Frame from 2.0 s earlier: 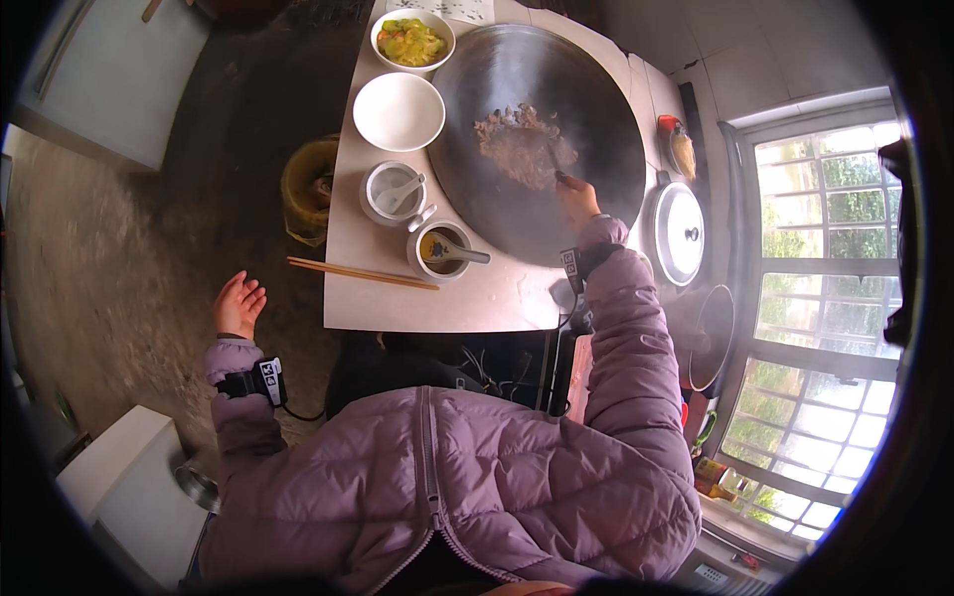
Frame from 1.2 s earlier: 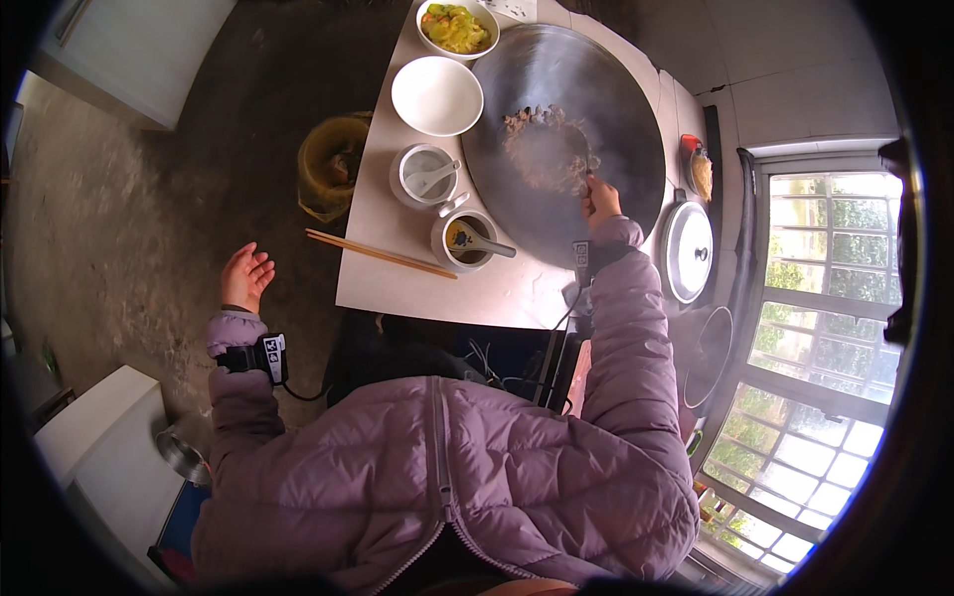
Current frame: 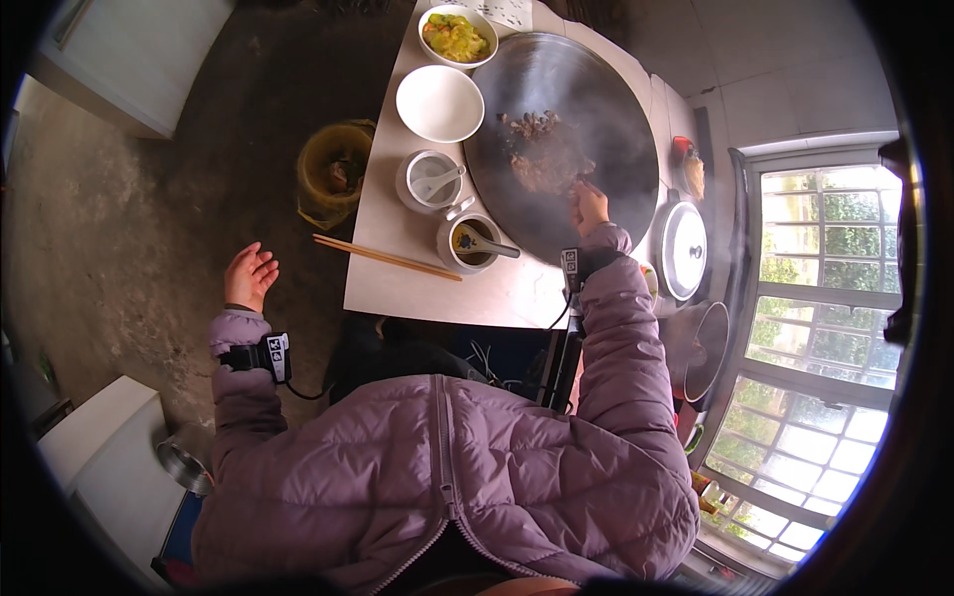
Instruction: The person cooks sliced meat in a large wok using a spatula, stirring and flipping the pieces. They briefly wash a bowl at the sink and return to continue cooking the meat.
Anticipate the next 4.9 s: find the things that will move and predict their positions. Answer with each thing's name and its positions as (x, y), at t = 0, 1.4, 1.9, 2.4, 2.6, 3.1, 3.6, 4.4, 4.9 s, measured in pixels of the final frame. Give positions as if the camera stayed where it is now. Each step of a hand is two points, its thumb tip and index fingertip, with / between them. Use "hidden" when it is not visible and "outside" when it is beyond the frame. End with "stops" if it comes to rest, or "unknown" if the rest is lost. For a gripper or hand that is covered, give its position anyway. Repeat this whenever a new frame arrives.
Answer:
metal spatula with wooden handle: (575, 176) (605, 209) (602, 201) (567, 171) (542, 165) (588, 153) (575, 195) (586, 160) (596, 192)
left hand: (251, 251)/(257, 244) (268, 266)/(271, 260) (271, 295)/(274, 287) (254, 293)/(257, 286) (261, 293)/(264, 286) (258, 312)/(261, 305) (261, 280)/(264, 272) (253, 280)/(255, 273) (249, 287)/(251, 279)
right hand: (576, 183)/(571, 189) (629, 208)/(631, 204) (642, 205)/(635, 201) (600, 182)/(598, 183) (585, 175)/(581, 178) (600, 163)/(591, 166) (590, 207)/(583, 212) (585, 186)/(586, 189) (606, 212)/(602, 215)

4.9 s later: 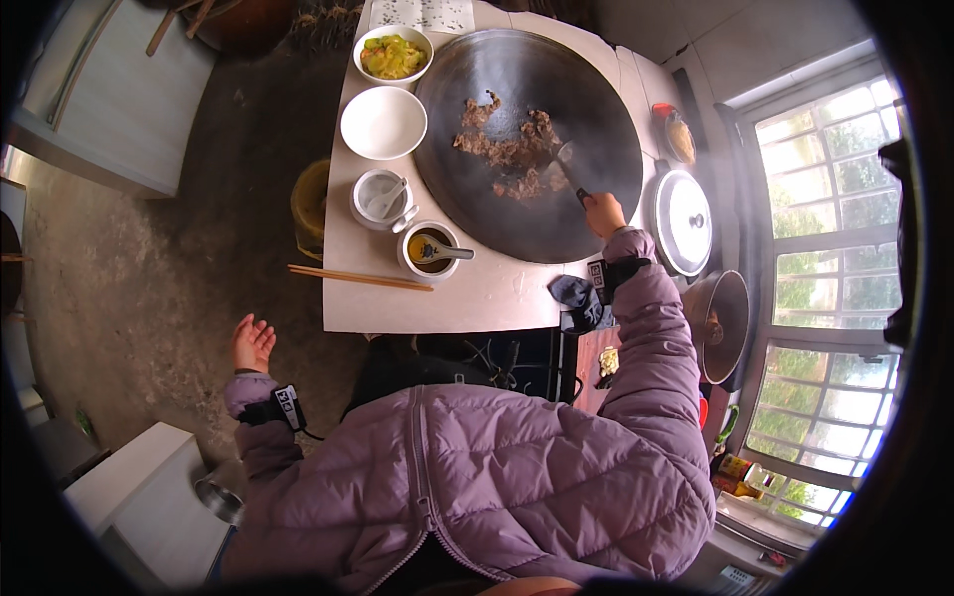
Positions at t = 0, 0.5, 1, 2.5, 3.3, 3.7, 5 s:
metal spatula with wooden handle: (571, 177) (532, 156) (550, 220) (539, 224) (527, 230) (506, 256) (545, 211)
left hand: (247, 321)/(249, 314) (242, 319)/(246, 311) (248, 309)/(251, 301) (227, 284)/(232, 278) (253, 279)/(262, 272) (428, 306)/(435, 303) (436, 298)/(445, 298)
right hand: (584, 196)/(583, 200) (559, 180)/(556, 186) (582, 246)/(574, 252) (553, 258)/(543, 255) (538, 254)/(526, 256) (523, 318)/(513, 306) (549, 231)/(542, 239)

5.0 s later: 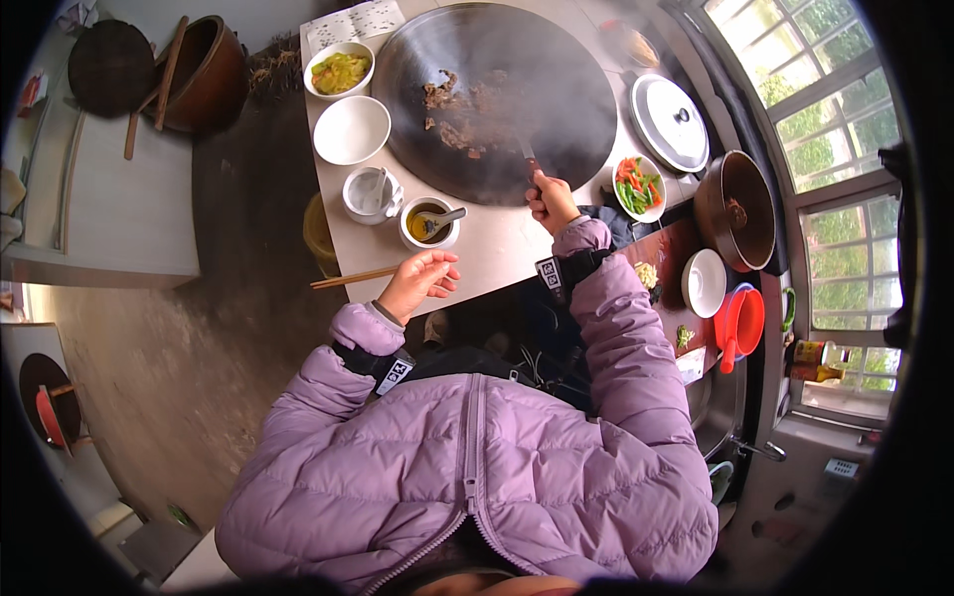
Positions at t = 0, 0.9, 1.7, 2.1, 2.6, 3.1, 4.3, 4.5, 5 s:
metal spatula with wooden handle: (529, 156) (525, 166) (509, 229) (496, 240) (504, 241) (495, 221) (511, 253) (506, 253) (482, 237)
dark grey-blue cloth: (611, 223) (611, 223) (611, 223) (611, 223) (611, 223) (595, 219) (554, 222) (551, 218) (489, 249)
left hand: (446, 265)/(456, 263) (441, 266)/(452, 264) (486, 276)/(493, 275) (504, 287)/(511, 287) (540, 286)/(546, 282) (593, 223)/(603, 206) (520, 313)/(513, 319) (509, 309)/(507, 316) (471, 301)/(470, 309)
right hand: (536, 171)/(532, 181) (538, 191)/(533, 200) (527, 284)/(516, 288) (515, 311)/(508, 308) (648, 382)/(640, 375) (653, 443)/(649, 437) (528, 246)/(531, 213) (534, 233)/(540, 205) (490, 282)/(475, 263)

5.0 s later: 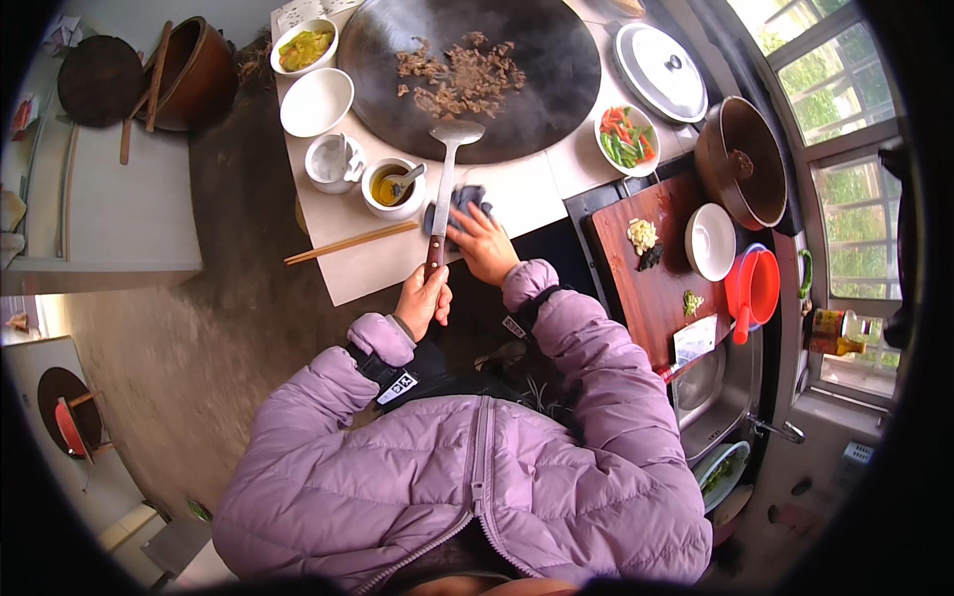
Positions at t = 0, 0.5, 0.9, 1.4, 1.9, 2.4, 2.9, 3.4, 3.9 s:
metal spatula with wooden handle: (446, 194) (473, 205) (479, 210) (486, 216) (489, 235) stops
dark grey-blue cloth: (459, 209) (558, 192) (567, 242) (629, 401) (668, 399) (662, 497) (673, 508) (675, 485) (665, 535)
left hand: (445, 267)/(446, 276) (464, 265)/(462, 277) (468, 271)/(465, 277) (463, 253)/(465, 256) (437, 288)/(437, 292) (500, 304)/(496, 307) (594, 391)/(588, 389) (613, 405)/(611, 402) (650, 460)/(647, 455)
right hand: (470, 248)/(451, 228) (556, 215)/(565, 186) (569, 275)/(577, 246) (607, 410)/(624, 394) (639, 391)/(663, 378) (643, 496)/(660, 496) (653, 502)/(672, 503) (650, 472)/(667, 468) (650, 523)/(664, 523)

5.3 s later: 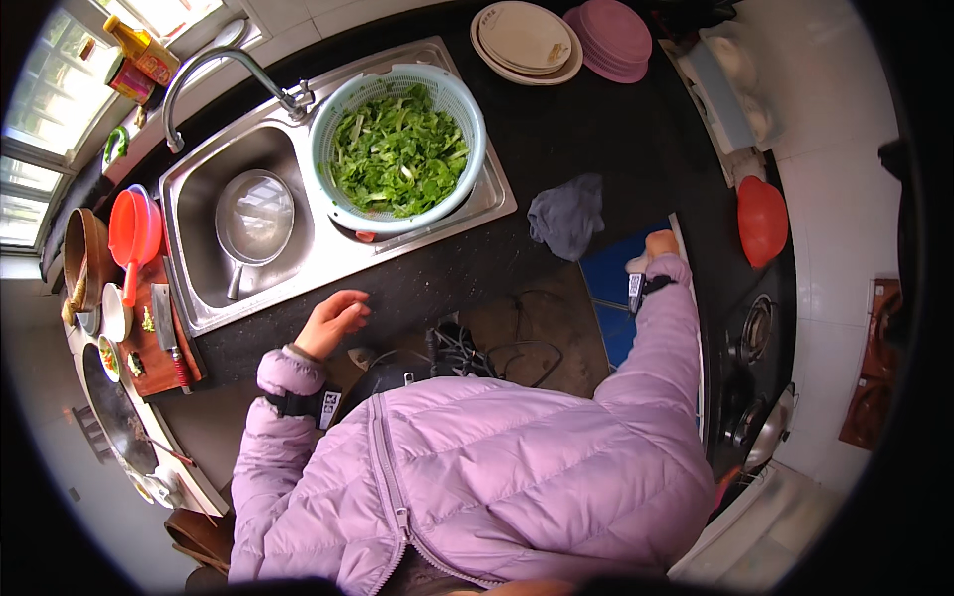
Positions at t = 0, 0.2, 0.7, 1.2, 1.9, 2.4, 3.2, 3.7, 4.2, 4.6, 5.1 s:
white dishcloth: (641, 259) (568, 298) (208, 353) (210, 349) (230, 264) (212, 266) (179, 271) (214, 259) (228, 248) (238, 241) (156, 306)
left hand: (357, 307)/(366, 299) (367, 304)/(379, 300) (212, 318)/(238, 306) (202, 336)/(221, 323) (264, 275)/(264, 267) (281, 250)/(278, 246) (186, 275)/(199, 270) (247, 274)/(246, 274) (283, 247)/(276, 246) (255, 245)/(266, 257) (170, 294)/(189, 294)
right hand: (647, 236)/(646, 231) (577, 273)/(564, 261) (233, 382)/(210, 380) (212, 310)/(208, 318) (206, 226)/(230, 240) (263, 206)/(275, 216) (200, 219)/(183, 212) (199, 220)/(212, 245) (278, 199)/(274, 218) (245, 193)/(247, 214) (158, 259)/(146, 265)

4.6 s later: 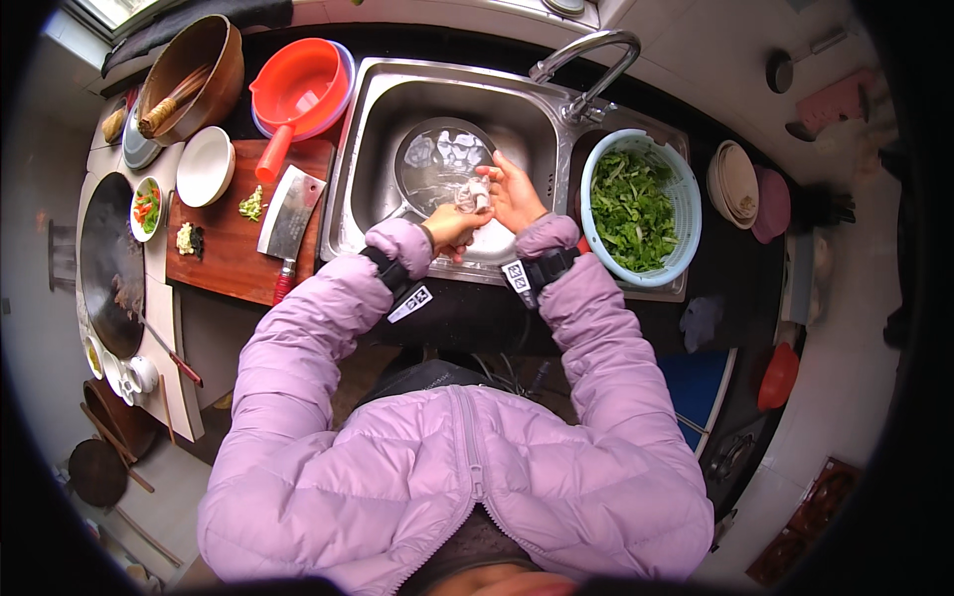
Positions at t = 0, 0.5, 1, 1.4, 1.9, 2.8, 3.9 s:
white dishcloth: (471, 197) (468, 250) hidden hidden hidden (481, 185) (418, 223)
left hand: (489, 213)/(480, 228) (451, 231)/(486, 249) (468, 244)/(463, 234) (473, 223)/(458, 212) (473, 226)/(458, 184) (434, 173)/(451, 186) (411, 196)/(426, 203)
right hand: (498, 154)/(477, 171) (497, 190)/(457, 179) (442, 158)/(439, 186) (485, 171)/(474, 186) (472, 187)/(470, 198) (548, 161)/(548, 149) (427, 182)/(431, 183)

